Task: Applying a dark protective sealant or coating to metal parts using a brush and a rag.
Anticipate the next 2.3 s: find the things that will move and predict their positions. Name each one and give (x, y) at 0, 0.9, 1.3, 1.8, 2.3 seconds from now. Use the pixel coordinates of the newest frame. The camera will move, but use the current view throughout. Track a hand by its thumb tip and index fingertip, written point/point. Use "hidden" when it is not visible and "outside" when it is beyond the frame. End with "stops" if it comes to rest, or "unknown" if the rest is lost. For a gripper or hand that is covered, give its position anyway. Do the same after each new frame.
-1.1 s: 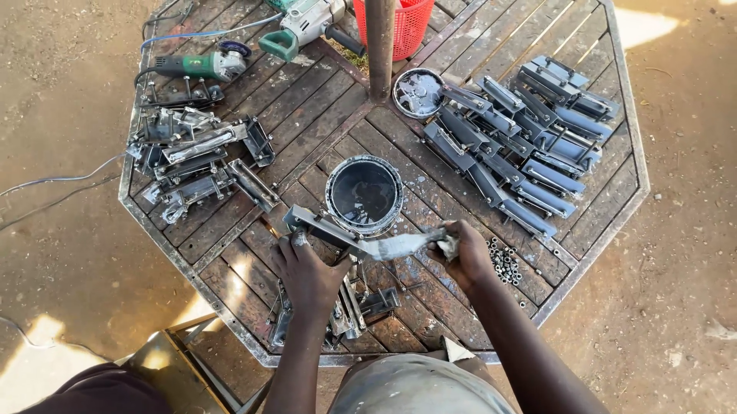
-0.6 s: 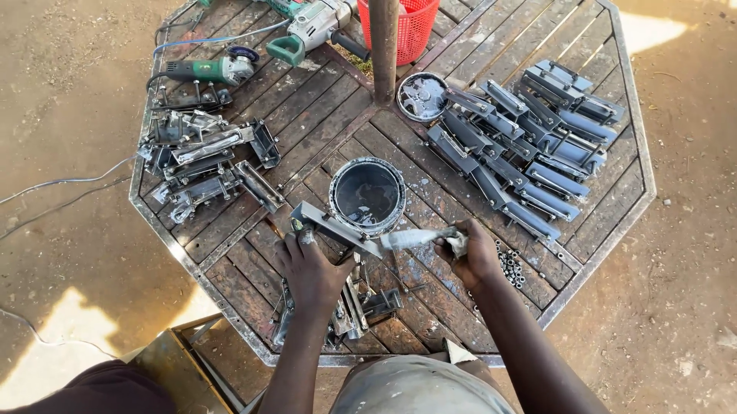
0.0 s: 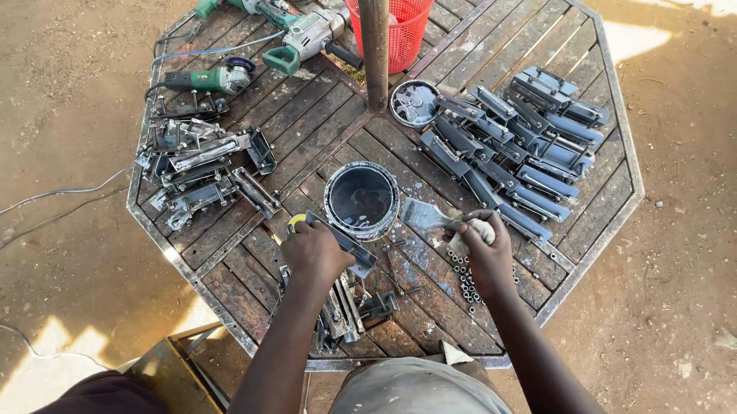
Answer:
paintbrush with rag-wrapped handle: (444, 222) (408, 247) (408, 246) (427, 244) (433, 243)
long gray metal bracket: (343, 243) (370, 224) (374, 221) (383, 225) (384, 222)
left hand: (354, 255)/(312, 232) (372, 222)/(341, 212) (375, 222)/(340, 212) (381, 222)/(344, 210) (386, 218)/(345, 225)
right hand: (453, 231)/(458, 221) (417, 264)/(414, 257) (416, 264)/(413, 256) (436, 256)/(434, 249) (438, 258)/(437, 250)

